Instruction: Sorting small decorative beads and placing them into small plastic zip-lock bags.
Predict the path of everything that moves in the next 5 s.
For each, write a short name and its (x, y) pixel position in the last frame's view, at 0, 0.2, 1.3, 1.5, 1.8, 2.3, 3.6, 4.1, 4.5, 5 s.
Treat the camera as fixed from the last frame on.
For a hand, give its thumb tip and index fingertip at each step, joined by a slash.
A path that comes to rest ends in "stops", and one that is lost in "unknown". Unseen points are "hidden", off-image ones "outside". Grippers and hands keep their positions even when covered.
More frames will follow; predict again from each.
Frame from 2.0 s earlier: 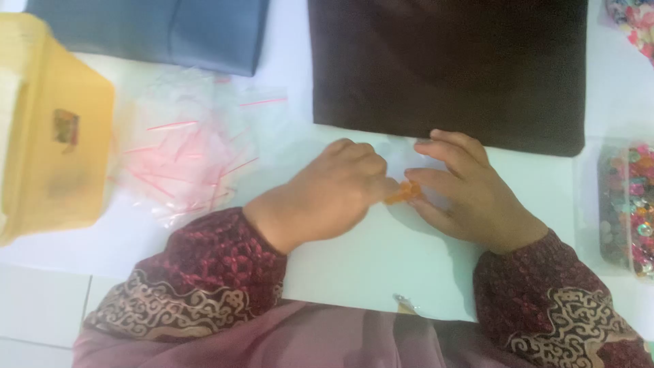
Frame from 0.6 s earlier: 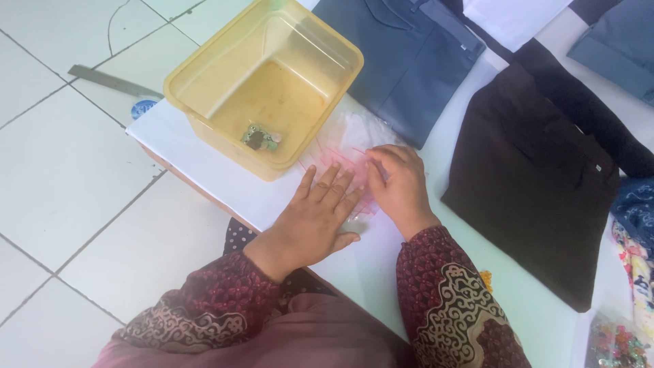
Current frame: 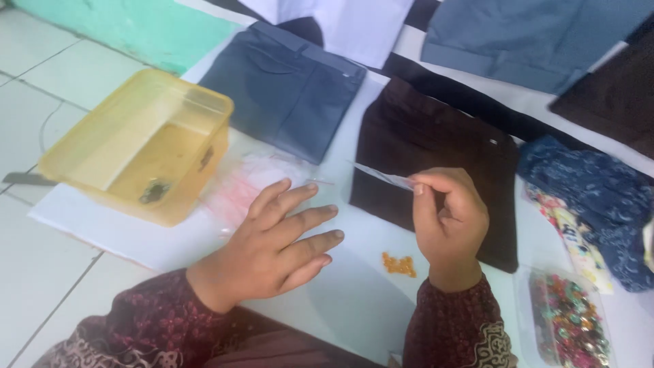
small clear zip-lock bag: (386, 178) (470, 200) (473, 182) (472, 170) (465, 162) (470, 146) (461, 147) (482, 154) (479, 161) (453, 152)
left hand: (326, 261)/(340, 239) (484, 224)/(496, 174) (459, 179)/(445, 187) (447, 171)/(433, 182) (457, 171)/(443, 189) (468, 175)/(463, 185) (468, 174)/(484, 161) (462, 177)/(482, 171) (461, 174)/(480, 174) (449, 171)/(459, 168)
right hand: (422, 182)/(413, 181) (498, 201)/(487, 198) (529, 192)/(518, 186) (531, 187)/(523, 185) (485, 189)/(476, 185) (486, 182)/(480, 191) (471, 178)/(468, 179) (457, 186)/(458, 188) (459, 186)/(461, 191) (455, 177)/(460, 181)

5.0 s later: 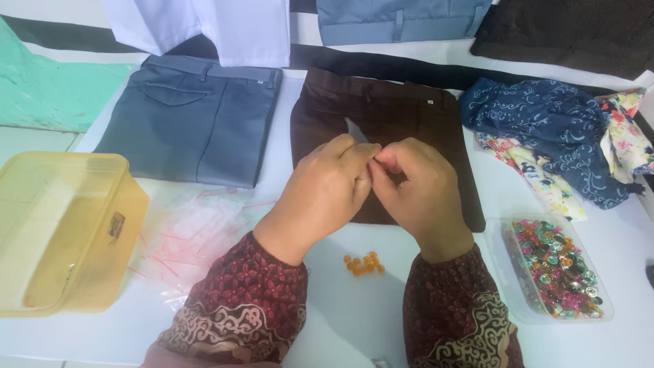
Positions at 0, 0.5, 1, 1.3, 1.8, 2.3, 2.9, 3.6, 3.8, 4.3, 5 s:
small clear zip-lock bag: (361, 140) (383, 158) (379, 174) (374, 164) (363, 166) (364, 178) (320, 216) (334, 240) (338, 246) (340, 251) (346, 254)
left hand: (362, 162)/(372, 155) (379, 189)/(394, 130) (383, 176)/(392, 144) (378, 172)/(384, 131) (369, 178)/(383, 139) (370, 191)/(383, 149) (333, 230)/(329, 196) (344, 253)/(348, 218) (346, 261)/(352, 224) (350, 265)/(354, 230) (354, 271)/(361, 233)
right hand: (375, 164)/(379, 168) (392, 157)/(402, 173) (395, 162)/(396, 171) (405, 161)/(400, 151) (391, 175)/(374, 174) (394, 177)/(376, 166) (380, 234)/(373, 232) (375, 265)/(375, 264) (378, 263)/(378, 266) (381, 252)/(377, 250) (372, 251)/(371, 257)

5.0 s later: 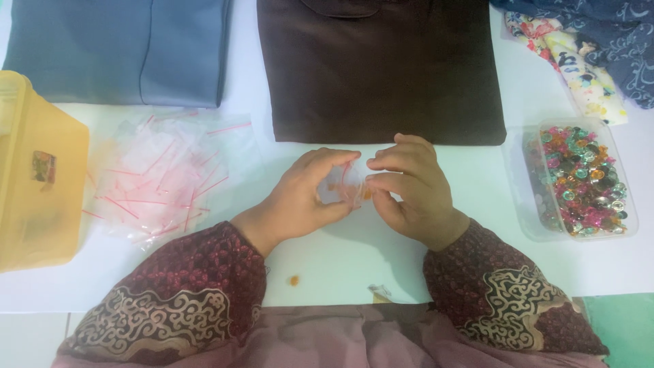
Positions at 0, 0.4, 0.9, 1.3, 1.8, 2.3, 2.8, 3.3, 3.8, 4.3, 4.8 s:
small clear zip-lock bag: (340, 183) (321, 166) (295, 148) (301, 157) (311, 168) (311, 164) (347, 196) (318, 162) (315, 161) (319, 169) (338, 190)
left hand: (351, 202)/(357, 157) (343, 186)/(336, 136) (316, 167)/(301, 116) (321, 176)/(312, 128) (333, 186)/(329, 137) (332, 183)/(329, 131) (360, 216)/(370, 170) (336, 183)/(328, 131) (338, 181)/(327, 127) (335, 187)/(338, 139) (349, 205)/(361, 162)
right hand: (372, 179)/(370, 186) (360, 207)/(357, 206) (262, 331)/(272, 325) (281, 298)/(272, 290) (377, 147)/(371, 149) (379, 194)/(369, 189) (378, 210)/(373, 208) (369, 201)/(361, 194) (369, 194)/(370, 194) (373, 194)/(372, 196) (363, 199)/(362, 202)

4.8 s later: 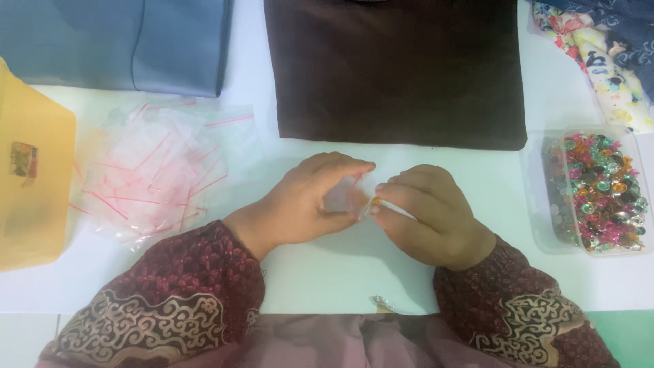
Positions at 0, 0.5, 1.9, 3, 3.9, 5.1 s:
small clear zip-lock bag: (345, 194) (323, 171) (326, 171) (317, 165) (315, 163) (305, 148)
bunch of orange beads: (358, 198) (358, 198) (358, 198) (358, 198) (358, 198) (312, 158)
left hand: (356, 211)/(373, 166) (336, 190)/(343, 138) (338, 190)/(344, 138) (336, 185)/(332, 130) (336, 188)/(329, 129) (327, 170)/(316, 114)
right hand: (374, 207)/(373, 212) (388, 199)/(393, 202) (365, 205)/(356, 197) (359, 206)/(361, 203) (359, 199)/(366, 192) (343, 202)/(345, 187)

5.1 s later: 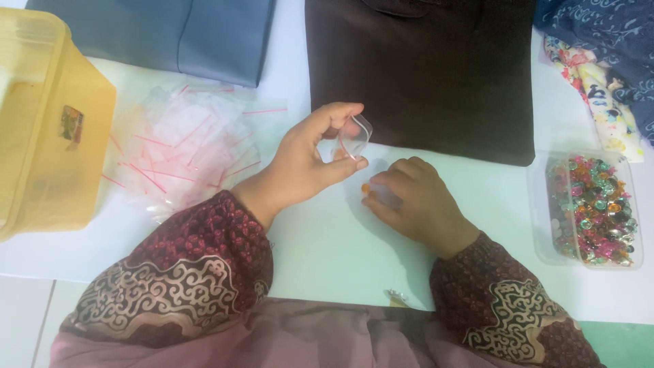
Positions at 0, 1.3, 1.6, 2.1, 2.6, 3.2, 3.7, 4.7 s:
small clear zip-lock bag: (345, 140) (355, 158) (373, 180) (373, 167) (382, 171) (389, 170) (402, 155) (398, 160)
bunch of orange beads: (340, 153) hidden (364, 177) (371, 177) (377, 178) (365, 180) (380, 183) (375, 181)
left hand: (362, 163)/(360, 110) (362, 177)/(368, 127) (376, 200)/(390, 155) (377, 190)/(385, 139) (374, 163)/(377, 169) (383, 191)/(384, 177) (381, 181)/(386, 178) (376, 160)/(379, 168)
right hand: (367, 197)/(370, 183) (401, 182)/(396, 185) (394, 183)/(397, 179) (381, 184)/(386, 183) (410, 174)/(398, 172) (430, 177)/(414, 173) (401, 174)/(399, 172) (396, 169)/(396, 176)

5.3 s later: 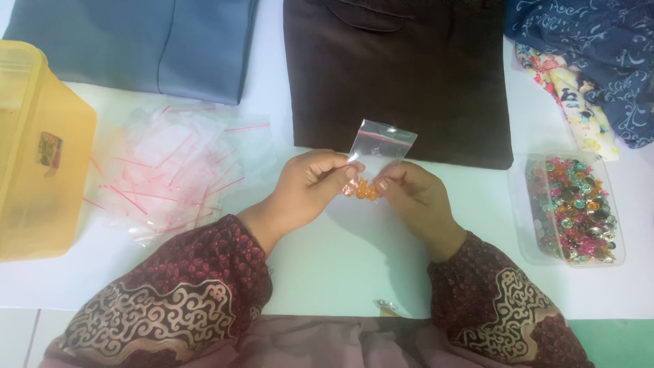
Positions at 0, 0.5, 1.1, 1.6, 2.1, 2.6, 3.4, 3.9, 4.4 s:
small clear zip-lock bag: (375, 159) (389, 146) (373, 154) (376, 161) (375, 159) (367, 164) (368, 160) (368, 166) (366, 166)
bunch of orange beads: (363, 189) (375, 178) (367, 185) (362, 186) (369, 183) (368, 186) (372, 187) (370, 189) (365, 193)
left hand: (350, 169)/(360, 171) (312, 140)/(313, 136) (359, 191)/(360, 179) (360, 194)/(362, 175) (359, 190)/(356, 181) (355, 186)/(356, 179) (358, 185)/(360, 173) (357, 186)/(361, 179) (357, 191)/(361, 173)
right hand: (381, 179)/(376, 188) (399, 171)/(393, 180) (381, 184)/(380, 176) (367, 194)/(372, 173) (367, 196)/(370, 176) (366, 191)/(369, 174) (375, 183)/(378, 167) (375, 180)/(376, 168) (370, 187)/(371, 172)

